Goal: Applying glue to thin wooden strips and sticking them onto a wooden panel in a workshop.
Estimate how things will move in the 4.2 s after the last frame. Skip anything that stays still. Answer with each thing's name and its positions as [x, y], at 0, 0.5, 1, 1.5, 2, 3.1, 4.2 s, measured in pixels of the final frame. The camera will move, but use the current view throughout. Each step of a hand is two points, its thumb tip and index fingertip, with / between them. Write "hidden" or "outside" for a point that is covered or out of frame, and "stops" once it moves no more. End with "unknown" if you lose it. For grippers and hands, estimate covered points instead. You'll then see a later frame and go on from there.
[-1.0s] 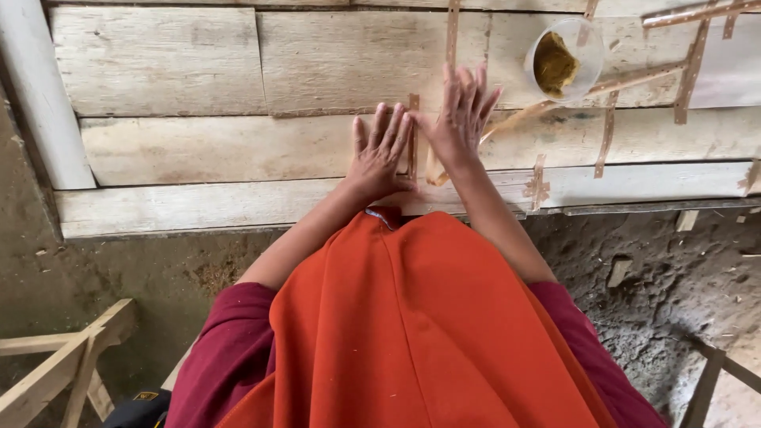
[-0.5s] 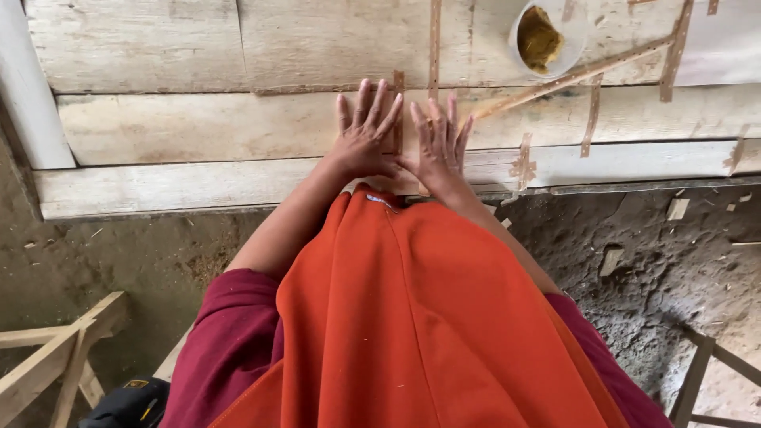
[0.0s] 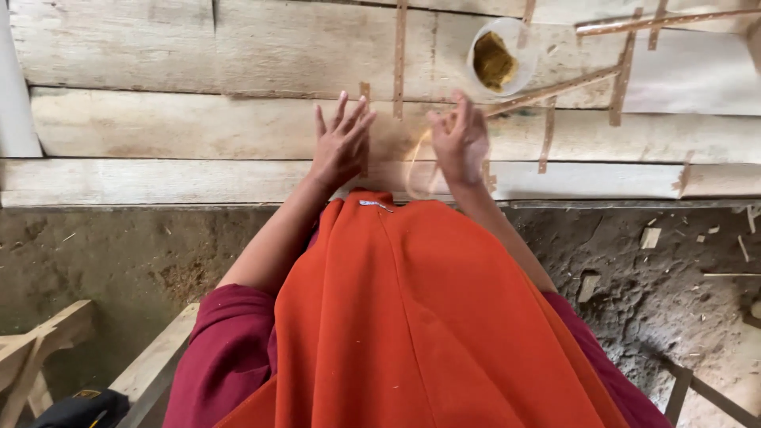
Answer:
clear plastic cup of brown glue: [502, 57] [447, 45] [378, 73] stops
thin brown strip: [523, 101] [523, 101] [517, 78] [449, 56] [416, 42] [357, 82] [359, 102]
left hand: [361, 143]/[375, 111] [415, 163]/[428, 151] [370, 70]/[347, 33] [452, 83]/[443, 46] [362, 95]/[370, 111] [331, 74]/[340, 41] [309, 66]/[352, 62]
right hand: [430, 112]/[454, 92] [442, 88]/[442, 85] [450, 91]/[453, 68] [452, 30]/[455, 5] outside [378, 120]/[372, 74] [346, 59]/[351, 72]

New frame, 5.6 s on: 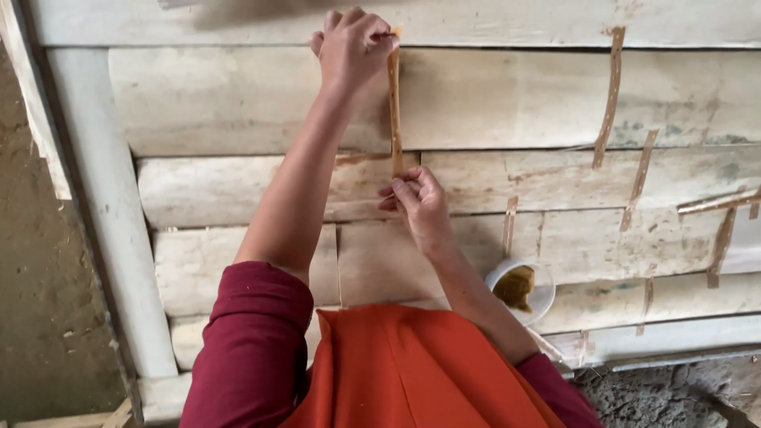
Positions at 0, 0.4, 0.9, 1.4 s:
left hand: [394, 35]/[387, 36] [398, 23]/[383, 25] [400, 53]/[402, 25] [402, 66]/[404, 23]
right hand: [397, 185]/[399, 180] [395, 175]/[396, 170] [390, 171]/[391, 173] [384, 170]/[389, 174]

